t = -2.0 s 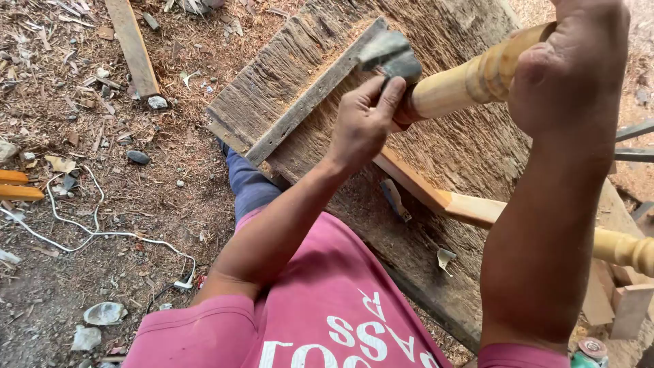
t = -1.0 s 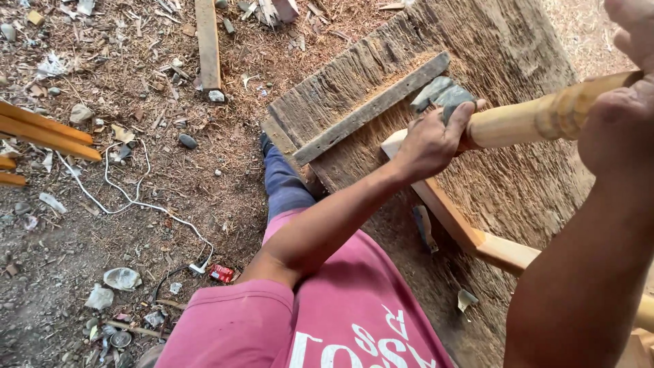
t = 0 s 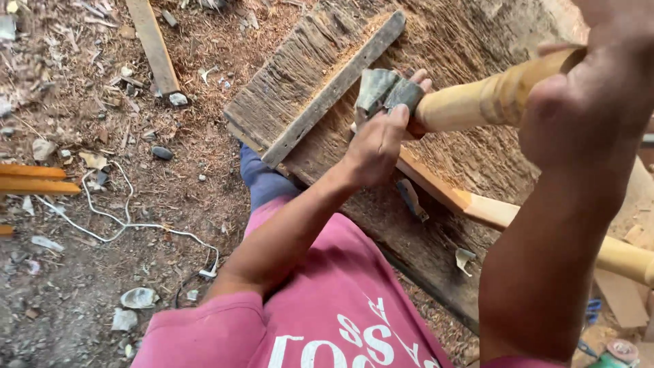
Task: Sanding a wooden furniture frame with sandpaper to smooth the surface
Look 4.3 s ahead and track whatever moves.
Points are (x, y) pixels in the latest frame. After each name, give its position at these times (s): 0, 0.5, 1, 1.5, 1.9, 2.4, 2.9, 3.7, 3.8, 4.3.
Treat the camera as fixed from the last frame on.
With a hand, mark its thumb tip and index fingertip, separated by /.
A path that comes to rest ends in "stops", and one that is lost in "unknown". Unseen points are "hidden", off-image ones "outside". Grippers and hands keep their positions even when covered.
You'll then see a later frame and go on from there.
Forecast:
wooden furniture frame with two turned legs: (427, 180) (446, 95) (460, 34) (439, 94) (465, 79) (455, 81) (455, 67) (462, 70) (461, 75) (483, 73)
large crumpled grey-green sandpaper: (388, 93) (411, 76) (434, 59) (407, 70) (386, 79) (443, 139) (455, 119) (458, 123) stops
left hand: (409, 110)/(432, 86) (437, 131)/(429, 157) (420, 65)/(384, 90) (407, 167)/(381, 170) (377, 88)/(403, 107) (446, 162)/(409, 147) (452, 140)/(411, 127) (438, 171)/(408, 171) (430, 179)/(403, 176) (400, 177)/(438, 150)
right hand: (565, 74)/outside (498, 24)/outside outside (459, 69)/(545, 112) (478, 76)/(562, 112) (471, 62)/(573, 90) (470, 52)/(593, 79) (516, 31)/(628, 65) (521, 34)/(631, 83) (540, 52)/(628, 69)

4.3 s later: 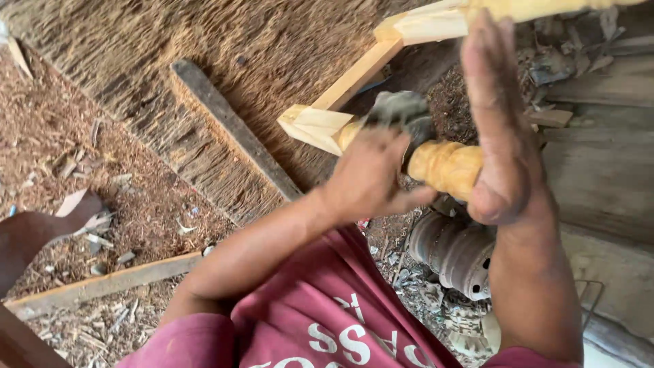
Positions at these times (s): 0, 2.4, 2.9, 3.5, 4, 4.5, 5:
wooden furniture frame with two turned legs: (356, 76) (375, 63) (385, 67) (364, 115) (366, 120) stops
large crumpled grey-green sandpaper: (401, 114) hidden (242, 72) (237, 98) (306, 104) (344, 86) (361, 83)
left hand: (441, 195)/(418, 144) (342, 96)/(311, 111) (297, 13)/(242, 50) (294, 87)/(265, 97) (318, 95)/(321, 100) (348, 94)/(336, 81) (363, 110)/(357, 98)
right hand: (497, 213)/(474, 42) (506, 5)/outside outside (391, 23)/(379, 19) (446, 29)/(399, 9) (451, 73)/(400, 88) (438, 47)/(364, 50)

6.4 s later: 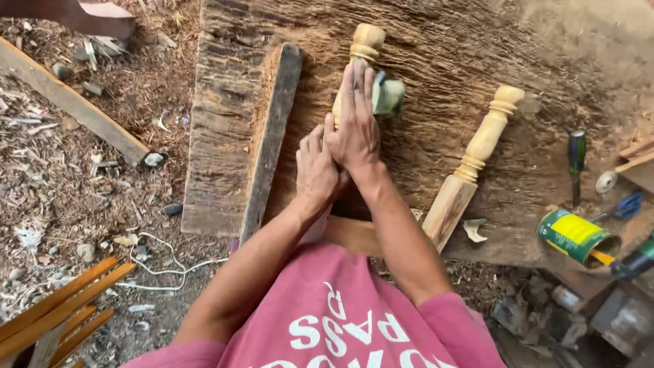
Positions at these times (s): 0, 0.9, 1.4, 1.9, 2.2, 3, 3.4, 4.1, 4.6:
wooden furniture frame with two turned legs: (358, 235) (359, 233) (359, 237) (361, 234) (360, 238) (362, 240) (370, 244) (391, 246) (387, 244)
large crumpled grey-green sandpaper: (382, 94) (383, 109) (383, 100) (380, 106) (383, 115) (379, 139) (390, 126) (472, 184) (434, 177)
left hand: (344, 156)/(328, 119) (337, 152)/(328, 120) (346, 162)/(328, 120) (343, 160)/(328, 122) (346, 163)/(328, 122) (339, 154)/(323, 122) (362, 164)/(340, 127) (345, 140)/(349, 106) (353, 160)/(345, 136)
right hand: (331, 117)/(350, 74) (332, 130)/(348, 84) (329, 122)/(358, 78) (334, 125)/(360, 87) (338, 126)/(368, 86) (337, 156)/(359, 103) (388, 175)/(376, 111) (445, 208)/(462, 161) (447, 210)/(430, 171)

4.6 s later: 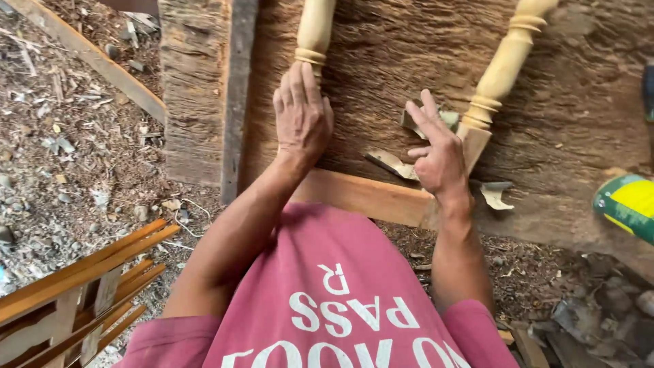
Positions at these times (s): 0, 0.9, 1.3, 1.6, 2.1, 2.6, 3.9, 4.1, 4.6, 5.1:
small grey sandpaper piece: (497, 194) (492, 192) (425, 187) (368, 130) (341, 97) (345, 96) (328, 55) (331, 55) (333, 55) (346, 78)
left hand: (324, 99)/(305, 66) (313, 99)/(307, 70) (363, 167)/(356, 135) (370, 139)/(362, 125) (337, 104)/(332, 108) (311, 100)/(313, 92) (271, 85)/(274, 87) (278, 87)/(276, 86) (273, 88)/(275, 84) (281, 86)/(275, 84)
right hand: (432, 155)/(409, 105) (475, 230)/(472, 211) (447, 216)/(431, 183) (406, 180)/(373, 136) (378, 102)/(347, 107) (377, 109)/(340, 110) (296, 70)/(322, 79) (302, 67)/(323, 81) (307, 64)/(323, 81) (317, 76)/(336, 90)

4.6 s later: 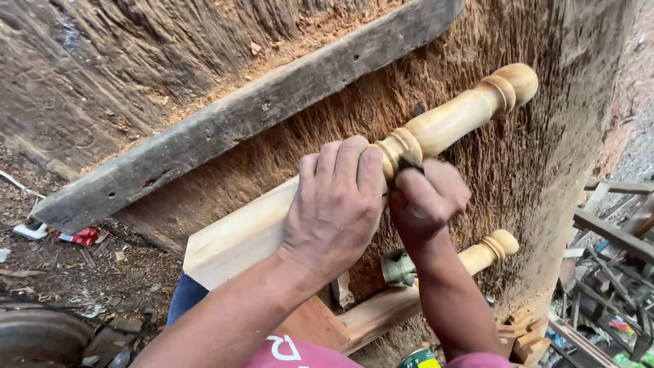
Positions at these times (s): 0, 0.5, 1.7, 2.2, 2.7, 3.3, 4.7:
small grey sandpaper piece: (408, 162) (397, 191) (410, 167) (402, 121) (399, 117) (404, 142) (399, 164)
left hand: (375, 164)/(374, 158) (379, 167)/(375, 158) (371, 167)/(374, 161) (367, 155)/(364, 161) (350, 161)/(357, 154) (353, 157)/(355, 163) (352, 158)/(359, 166)
right hand: (412, 166)/(402, 194) (405, 185)/(400, 210) (414, 169)/(400, 192) (378, 138)/(398, 163) (393, 137)/(393, 156) (386, 144)/(405, 182) (409, 154)/(406, 192)

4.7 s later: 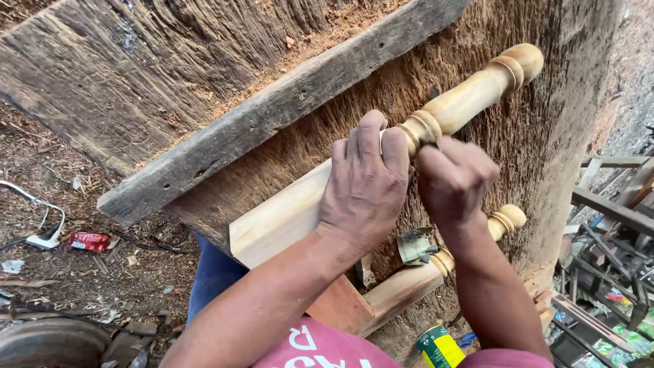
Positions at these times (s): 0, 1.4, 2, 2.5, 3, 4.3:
wooden furniture frame with two turned legs: (332, 304) (336, 302) (353, 299) (375, 331) (384, 348) (352, 346)
small grey sandpaper piece: (423, 146) (425, 139) (433, 145) (460, 266) (416, 317) outside
left hand: (390, 141)/(394, 149) (389, 142)/(394, 146) (405, 150)/(400, 141) (409, 163)/(427, 133) (368, 313)/(368, 262) outside/(402, 366)
right hand: (432, 136)/(430, 172) (427, 131)/(428, 165) (425, 153)/(428, 177) (455, 270)/(451, 262) (410, 335)/(432, 310) outside

